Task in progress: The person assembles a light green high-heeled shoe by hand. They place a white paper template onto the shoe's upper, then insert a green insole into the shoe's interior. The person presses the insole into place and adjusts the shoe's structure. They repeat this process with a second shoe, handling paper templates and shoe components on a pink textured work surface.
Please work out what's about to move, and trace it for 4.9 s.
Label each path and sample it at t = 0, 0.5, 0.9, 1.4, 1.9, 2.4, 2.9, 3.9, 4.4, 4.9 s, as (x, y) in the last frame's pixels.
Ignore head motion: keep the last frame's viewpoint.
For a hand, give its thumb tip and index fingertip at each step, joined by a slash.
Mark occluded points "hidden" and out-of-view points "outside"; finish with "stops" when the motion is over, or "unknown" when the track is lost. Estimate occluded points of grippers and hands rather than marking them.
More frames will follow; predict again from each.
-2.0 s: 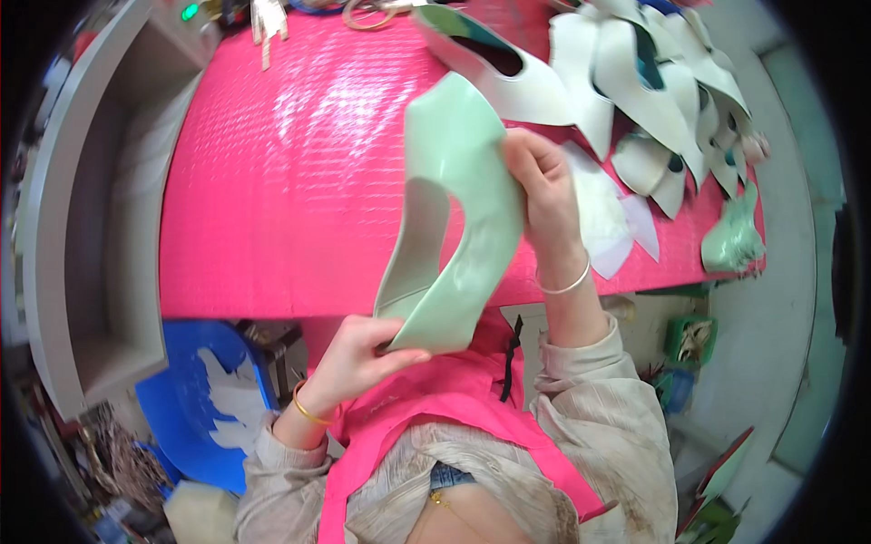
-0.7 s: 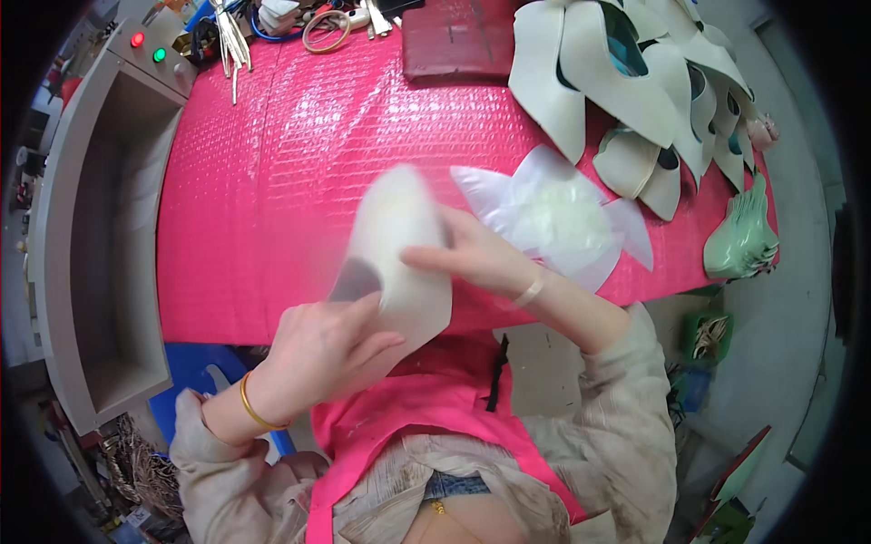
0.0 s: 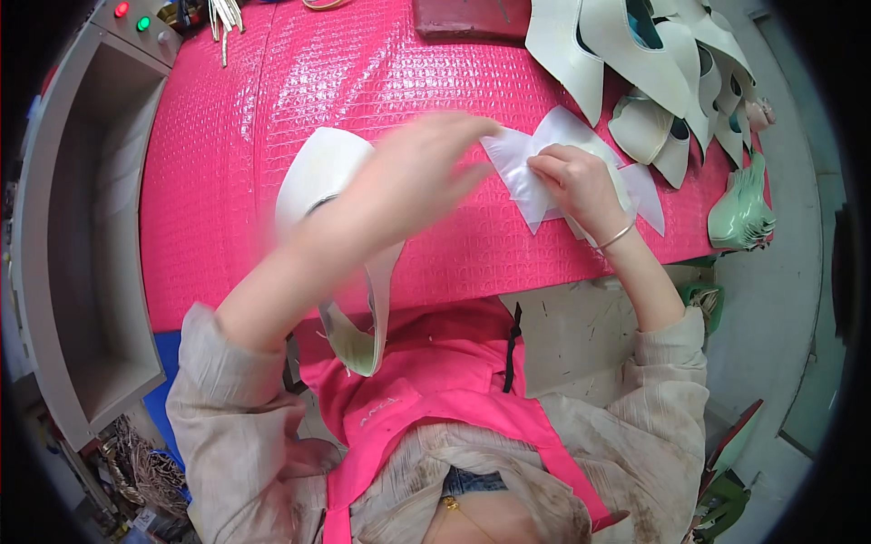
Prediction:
light green shoe upper with white and teal lining: (340, 245) (340, 245) (340, 245) (340, 245) (340, 245) (340, 245) (345, 276) (336, 288) (340, 291) (342, 302)
translucent white triangular toe piece: (528, 170) (533, 179) (539, 177) (534, 164) (526, 153) (450, 164) (376, 176) (328, 243) stops
translucent triangular backing sheet: hidden (535, 176) (550, 165) (691, 173) hidden hidden hidden hidden hidden hidden
left hand: (478, 165)/(493, 115) (506, 150)/(509, 112) (516, 148)/(522, 134) (538, 190)/(546, 179) (514, 153)/(508, 160) (371, 241)/(376, 248) (322, 242)/(290, 185) (308, 253)/(302, 243) (311, 252)/(296, 222) (325, 295)/(332, 263)
right hand: (544, 172)/(541, 165) (540, 167)/(541, 164) (546, 152)/(552, 143) (725, 211)/(724, 202) (479, 298)/(464, 297) (492, 143)/(502, 163) (376, 163)/(358, 183) (356, 209)/(373, 234) (352, 209)/(377, 232) (387, 311)/(354, 260)

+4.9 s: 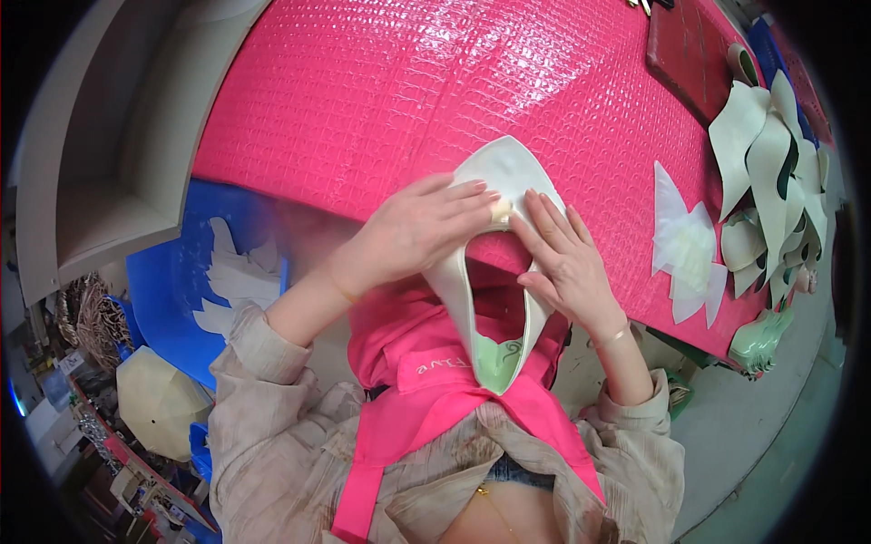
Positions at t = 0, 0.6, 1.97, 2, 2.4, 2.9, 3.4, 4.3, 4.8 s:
light green shoe upper with white and teal lining: (499, 252) (492, 256) (476, 264) (478, 264) (484, 264) (484, 266) (487, 266) (485, 263) (496, 255)
translucent white triangular toe piece: (506, 180) (489, 185) (466, 183) (469, 183) (473, 185) (480, 174) (486, 175) (486, 175) (494, 194)
left hand: (469, 232)/(501, 207) (425, 209)/(439, 156) (433, 226)/(428, 184) (436, 223)/(432, 179) (439, 221)/(439, 207) (431, 223)/(431, 214) (443, 218)/(470, 172) (433, 218)/(463, 188) (413, 262)/(441, 241)
right hand: (518, 277)/(518, 215) (529, 249)/(522, 212) (471, 202)/(474, 200) (469, 206)/(471, 202) (482, 208)/(468, 204) (482, 193)/(470, 181) (485, 191)/(472, 176) (481, 193)/(468, 180) (561, 262)/(550, 239)

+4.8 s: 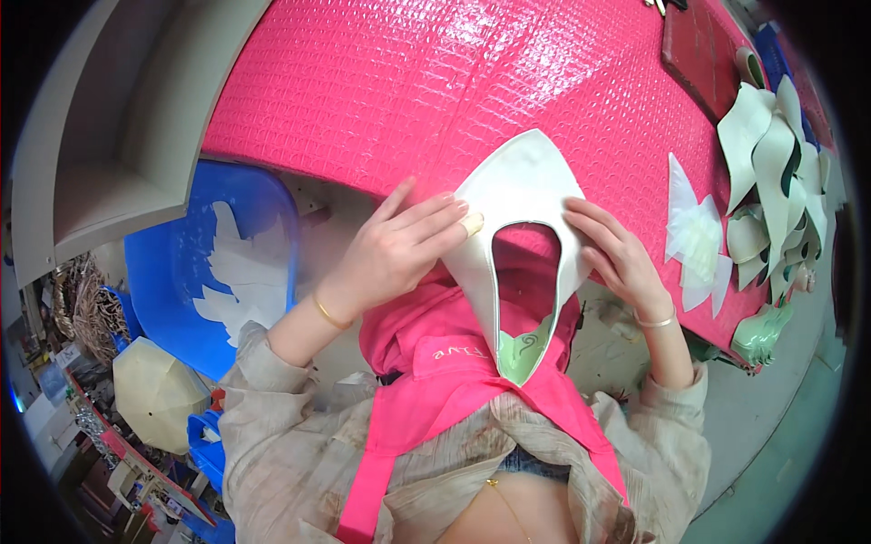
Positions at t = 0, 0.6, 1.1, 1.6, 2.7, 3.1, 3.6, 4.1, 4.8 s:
light green shoe upper with white and teal lining: (517, 238) (509, 51) (471, 76) (471, 76) (606, 55) (614, 56) (640, 46) (631, 35) (601, 27)
translucent white triangular toe piece: (521, 174) outside (480, 6) hidden hidden hidden hidden hidden hidden
long white heel reinforcement strip: hidden hidden hidden outside (753, 91) (753, 92) (746, 61) (739, 32) (687, 89)
left hand: (437, 241)/(467, 220) outside outside unknown
right hand: (585, 244)/(574, 221) (593, 29)/(579, 22) (575, 25)/(565, 18) outside (766, 107)/(762, 68) (768, 105)/(761, 67) (717, 137)/(770, 108) (686, 77)/(699, 51) (752, 135)/(754, 115)

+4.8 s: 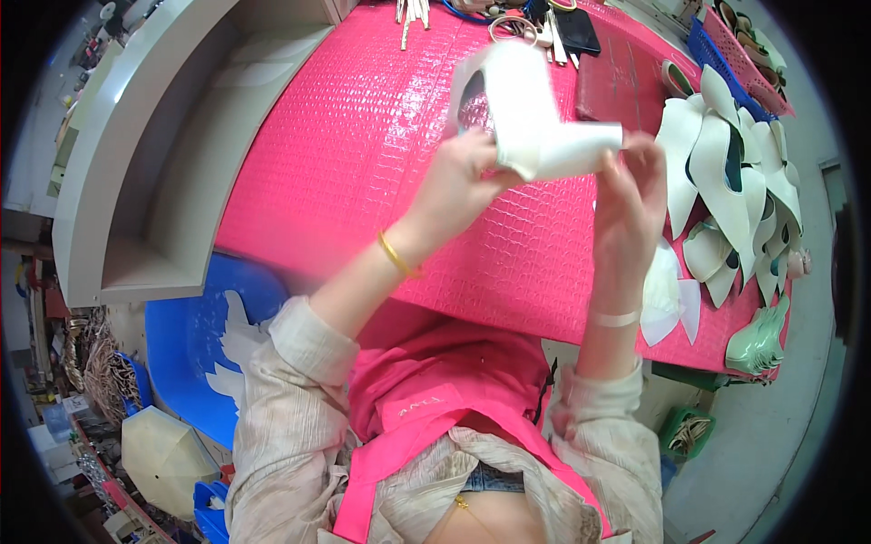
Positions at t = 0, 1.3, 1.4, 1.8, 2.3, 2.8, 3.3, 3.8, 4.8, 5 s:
light green shoe upper with white and teal lining: (506, 109) (496, 181) (500, 181) (512, 182) (469, 167) (483, 131) (486, 132) (527, 152) (499, 140) (482, 125)
translucent white triangular toe piece: hidden (484, 99) (502, 101) hidden hidden hidden hidden hidden hidden hidden
long white heel reinforcement strip: (551, 143) (489, 233) (488, 238) (504, 211) (450, 185) (469, 155) (479, 162) (528, 191) (478, 133) (434, 121)
left hand: (517, 177)/(532, 159) (494, 231)/(455, 154) (493, 238)/(456, 161) (484, 255)/(492, 243) (415, 148)/(449, 156) (406, 109)/(450, 129) (495, 198)/(492, 183) (526, 237)/(529, 225) (441, 170)/(422, 141) (442, 162)/(373, 133)
right hand: (615, 154)/(623, 133) (518, 120)/(530, 106) (511, 170)/(505, 149) (542, 119)/(537, 163) (470, 239)/(474, 212) (463, 202)/(465, 204) (535, 174)/(511, 170) (583, 157)/(552, 163) (461, 160)/(465, 152) (417, 177)/(424, 156)

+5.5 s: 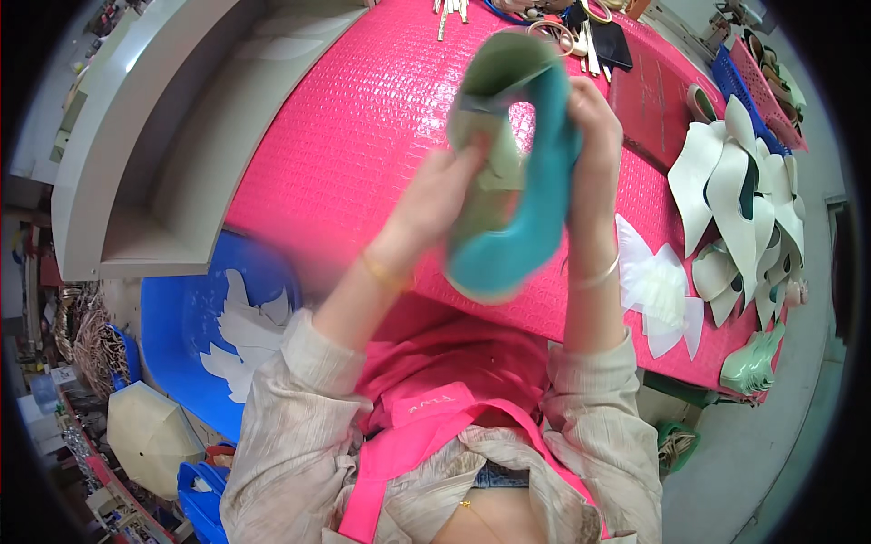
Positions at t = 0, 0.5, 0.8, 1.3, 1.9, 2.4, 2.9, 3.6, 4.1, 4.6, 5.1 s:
light green shoe upper with white and teal lining: (510, 163) (570, 147) (612, 83) (537, 158) (518, 168) (521, 193) (530, 191) (481, 184) stops
left hand: (477, 142)/(491, 156) (545, 42)/(588, 89) (634, 108)/(638, 91) (523, 219)/(550, 206) (485, 223)/(524, 201) (525, 250)/(537, 195) (513, 225)/(529, 216) (491, 229)/(487, 219) (500, 204)/(488, 183) (507, 248)/(525, 221) (511, 246)/(520, 219)
right hand: (559, 96)/(552, 96) (603, 98)/(606, 84) (720, 79)/(659, 57) (585, 96)/(579, 103) (536, 83)/(539, 98) (526, 145)/(499, 100) (587, 228)/(581, 223) (548, 218)/(544, 217) (527, 207)/(538, 189) (527, 201)/(539, 187) (538, 203)/(531, 189)

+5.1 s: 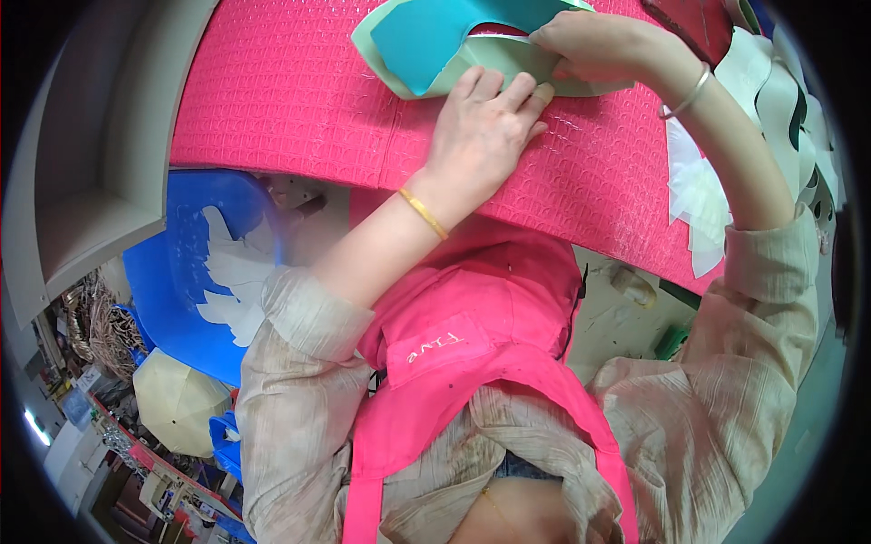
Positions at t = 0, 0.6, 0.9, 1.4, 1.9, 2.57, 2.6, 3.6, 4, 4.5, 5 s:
light green shoe upper with white and teal lining: (479, 48) (479, 45) (524, 42) (619, 35) (599, 46) (618, 51) (608, 47) (562, 28) (543, 83) (596, 149) (626, 205)
left hand: (535, 127)/(545, 93) (584, 131)/(590, 89) (591, 121)/(596, 90) (590, 123)/(584, 115) (611, 118)/(617, 94) (542, 137)/(536, 131) (526, 145)/(521, 140) (491, 47)/(507, 36) (501, 99)/(519, 73) (465, 194)/(472, 164) (511, 260)/(518, 254)
right hand: (564, 76)/(553, 58) (581, 72)/(580, 60) (587, 47)/(588, 45) (630, 89)/(608, 56) (616, 72)/(619, 52) (638, 87)/(622, 70) (626, 91)/(608, 72) outside (612, 59)/(546, 72) (606, 204)/(597, 197) (653, 300)/(662, 273)

